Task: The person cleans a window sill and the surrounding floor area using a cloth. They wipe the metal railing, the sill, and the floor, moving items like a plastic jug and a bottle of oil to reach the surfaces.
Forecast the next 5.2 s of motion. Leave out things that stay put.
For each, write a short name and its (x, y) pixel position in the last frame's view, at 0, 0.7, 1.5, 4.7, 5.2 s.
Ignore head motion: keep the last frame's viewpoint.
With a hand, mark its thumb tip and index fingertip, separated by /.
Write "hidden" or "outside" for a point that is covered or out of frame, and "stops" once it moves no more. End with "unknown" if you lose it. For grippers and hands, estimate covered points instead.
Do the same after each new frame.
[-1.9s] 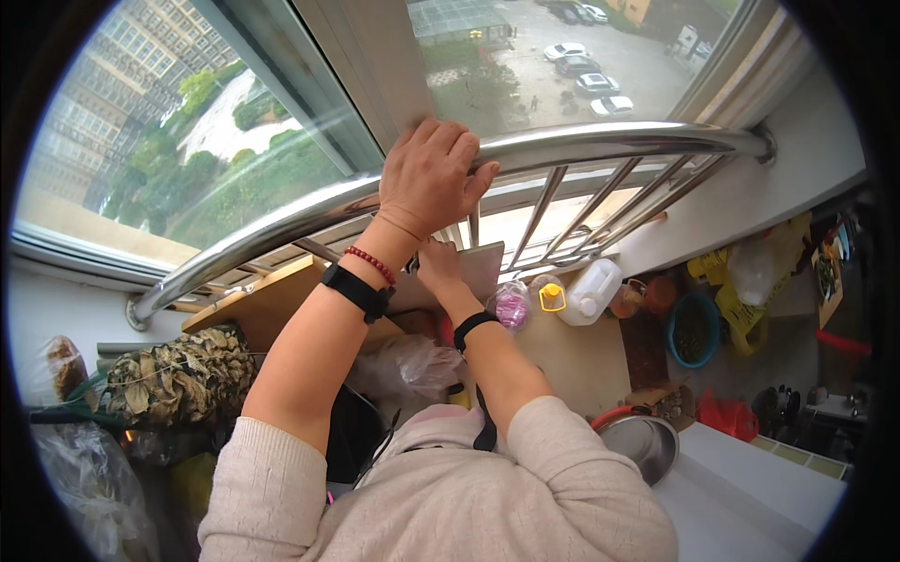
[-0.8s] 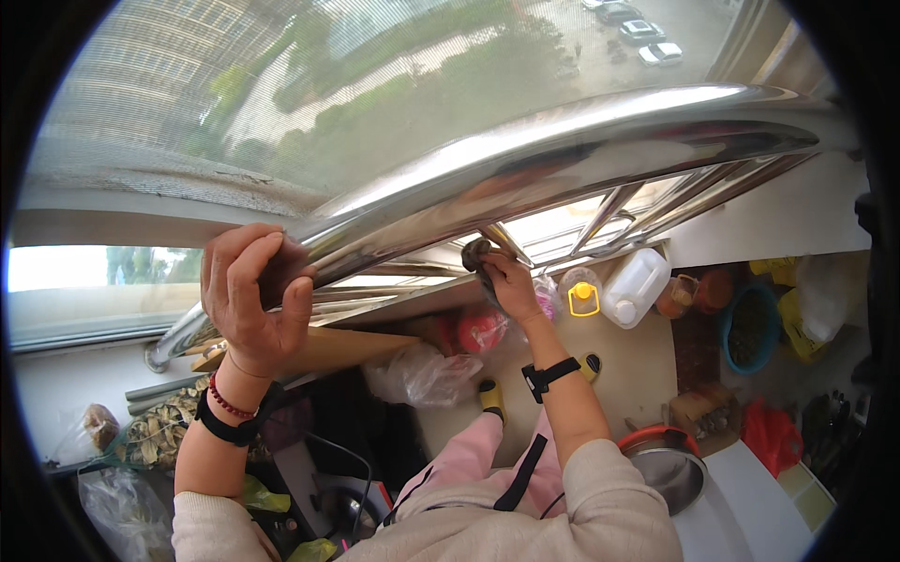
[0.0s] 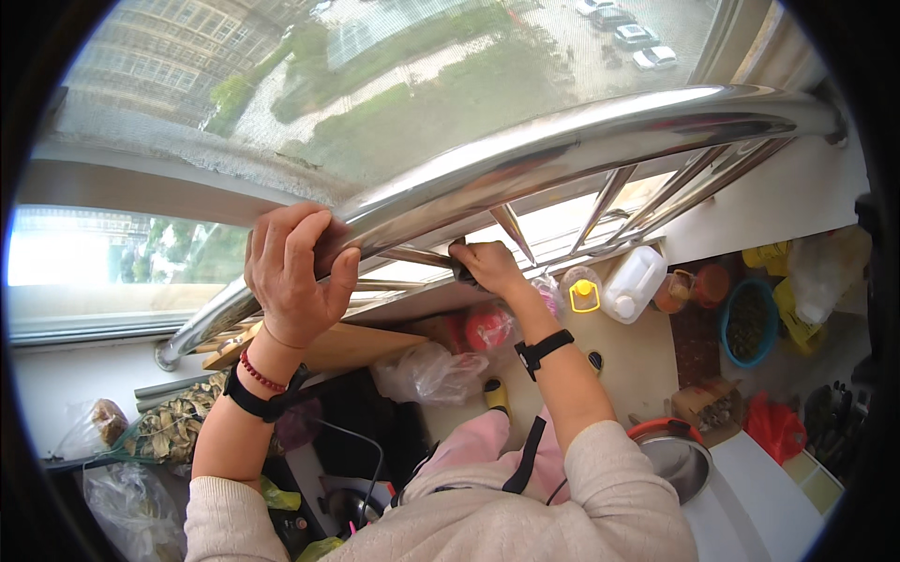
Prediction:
gray cleaning cloth: (460, 263) (463, 262) (388, 301) (518, 291) (602, 244)
left hand: (353, 241)/(329, 214) (363, 237)/(336, 216) (371, 233)/(342, 216) (189, 254)/(169, 248) (232, 267)/(208, 227)
right hand: (451, 250)/(463, 262) (460, 233)/(466, 247) (378, 266)/(391, 269) (525, 292)/(522, 287) (617, 252)/(625, 235)

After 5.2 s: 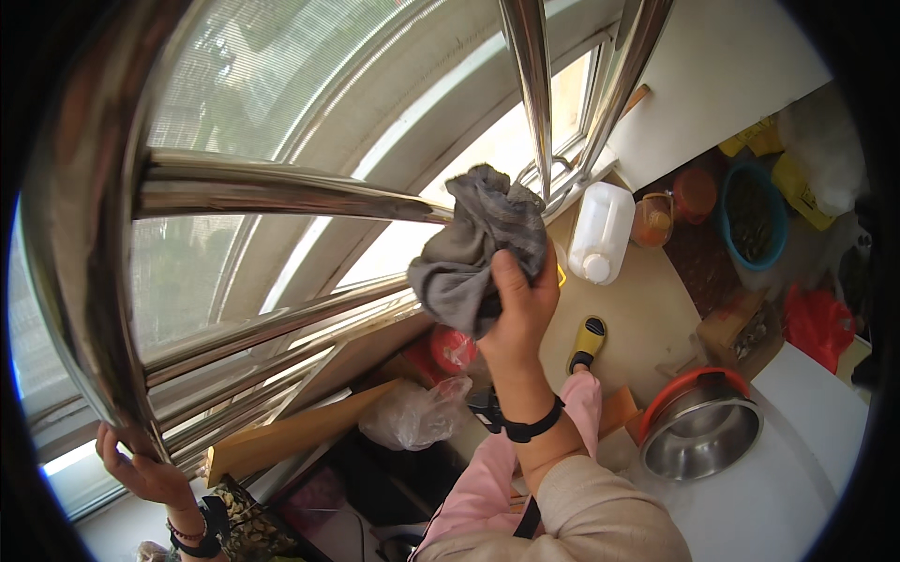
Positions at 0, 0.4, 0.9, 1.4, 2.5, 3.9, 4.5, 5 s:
gray cleaning cloth: (475, 250) (452, 211) (497, 231) (500, 226) (558, 212) (510, 85) (533, 185) (534, 206)
left hand: (128, 455)/(107, 425) (122, 472)/(102, 448) (112, 444)/(117, 461) (111, 443)/(110, 451) (117, 438)/(103, 429) (139, 441)/(129, 409) (122, 440)/(103, 424) (100, 445)/(79, 422)
right hand: (500, 255)/(514, 216) (432, 227)/(458, 204) (494, 233)/(496, 221) (500, 236)/(502, 222) (561, 213)/(567, 199) (476, 113)/(529, 64) (525, 196)/(536, 176) (537, 209)/(533, 194)

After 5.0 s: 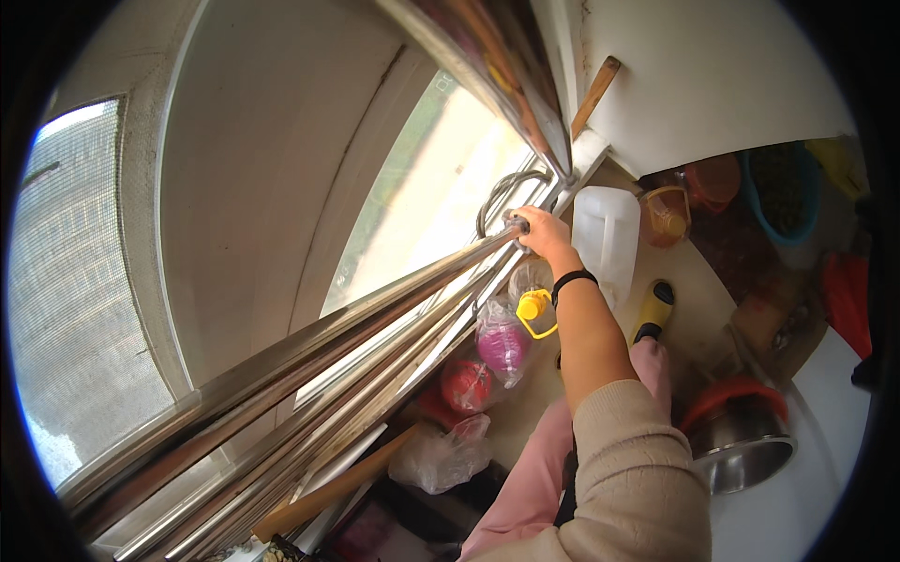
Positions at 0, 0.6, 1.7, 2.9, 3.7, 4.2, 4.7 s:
gray cleaning cloth: (517, 228) (464, 256) (377, 282) (522, 217) outside (519, 558) (615, 535)
left hand: (172, 555)/(151, 540) (189, 546)/(169, 524) (206, 554)/(190, 537) (190, 555)/(175, 541) outside (432, 530)/(483, 473) (511, 491)/(577, 507)
right hand: (521, 231)/(513, 213) (458, 261)/(451, 249) (386, 265)/(403, 222) (523, 230)/(526, 211) outside/(476, 551) outside/(463, 556) (560, 543)/(560, 478)

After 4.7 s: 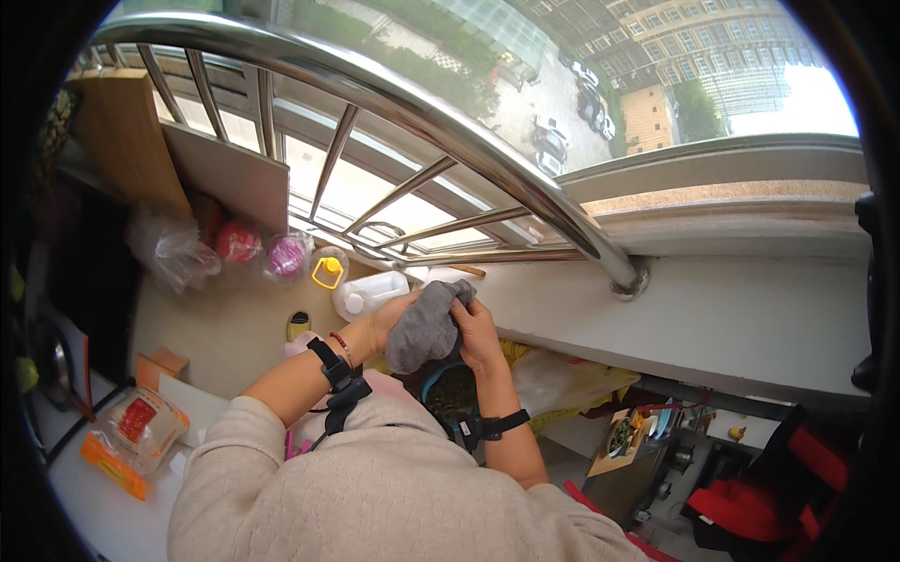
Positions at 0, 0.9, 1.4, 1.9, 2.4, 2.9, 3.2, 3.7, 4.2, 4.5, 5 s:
gray cleaning cloth: (427, 326) (555, 255) (535, 246) (491, 252) (460, 257) (422, 259) (419, 259) (422, 262) (420, 270) (447, 270) (513, 264)
left hand: (428, 284)/(451, 297) (557, 267)/(554, 230) (536, 264)/(528, 238) (493, 266)/(486, 243) (456, 270)/(461, 252) (414, 259)/(416, 257) (414, 266)/(417, 261) (436, 268)/(425, 265) (411, 266)/(421, 261) (427, 262)/(440, 259) (491, 245)/(509, 238)
right hand: (451, 298)/(444, 292) (528, 358)/(525, 344) (593, 246)/(620, 228) (626, 243)/(654, 234) (616, 241)/(646, 227) (599, 227)/(631, 217) (596, 222)/(628, 214) (598, 218)/(630, 212) (599, 217)/(632, 213) (618, 230)/(650, 230) (560, 247)/(608, 222)

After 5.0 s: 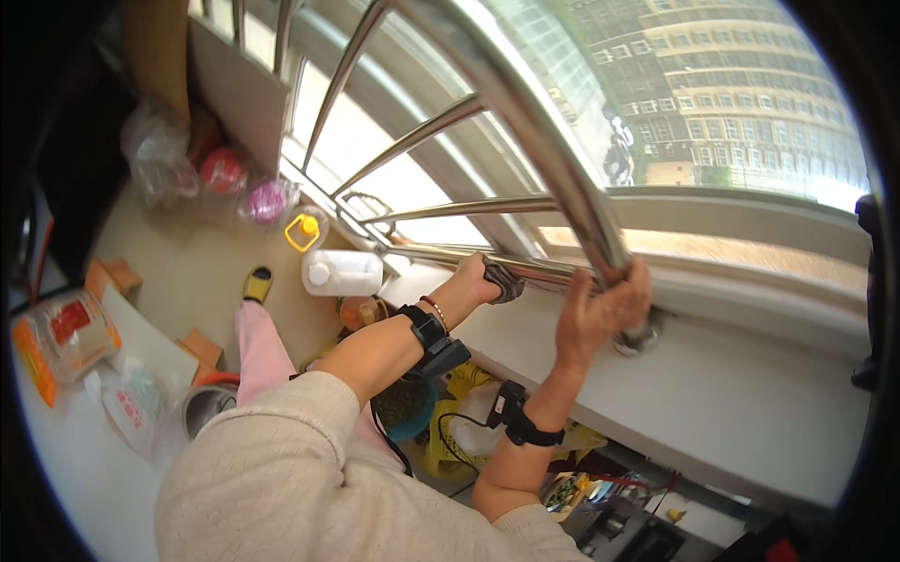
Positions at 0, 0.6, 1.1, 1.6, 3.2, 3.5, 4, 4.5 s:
gray cleaning cloth: (502, 281) (578, 350) (631, 298) (620, 324) (281, 210) (252, 199) (263, 249) (307, 317)
left hand: (485, 253)/(506, 251) (585, 344)/(575, 340) (564, 126)/(547, 118) (556, 122)/(536, 115) (273, 189)/(278, 214) (262, 167)/(265, 188) (272, 220)/(271, 233) (296, 271)/(294, 268)
right hand: (572, 269)/(634, 257) (572, 360)/(582, 333) (616, 296)/(636, 308) (606, 325)/(620, 329) (296, 230)/(287, 225) (271, 225)/(263, 223) (287, 269)/(282, 260) (313, 321)/(313, 317)

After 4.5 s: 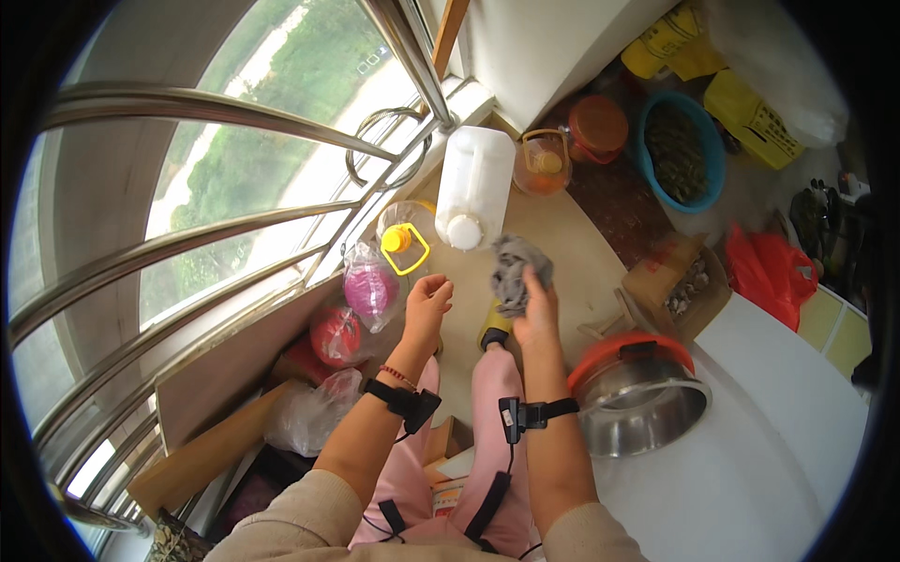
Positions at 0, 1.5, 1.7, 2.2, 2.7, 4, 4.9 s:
gray cleaning cloth: (517, 273) (588, 313) (556, 320) (562, 317) (563, 325) (619, 293) (639, 265)
white plastic jug: (474, 188) (527, 332) (515, 330) (545, 301) (571, 271) stops
left hand: (446, 277)/(445, 274) (537, 381)/(506, 365) (537, 393)/(513, 368) (547, 339)/(523, 333) (603, 268)/(577, 268) (492, 257)/(497, 255) (566, 263)/(577, 241)
right hand: (523, 268)/(521, 259) (589, 323)/(582, 307) (561, 330)/(564, 304) (561, 316)/(551, 309) (574, 326)/(565, 322) (629, 298)/(633, 290) (644, 269)/(657, 258)

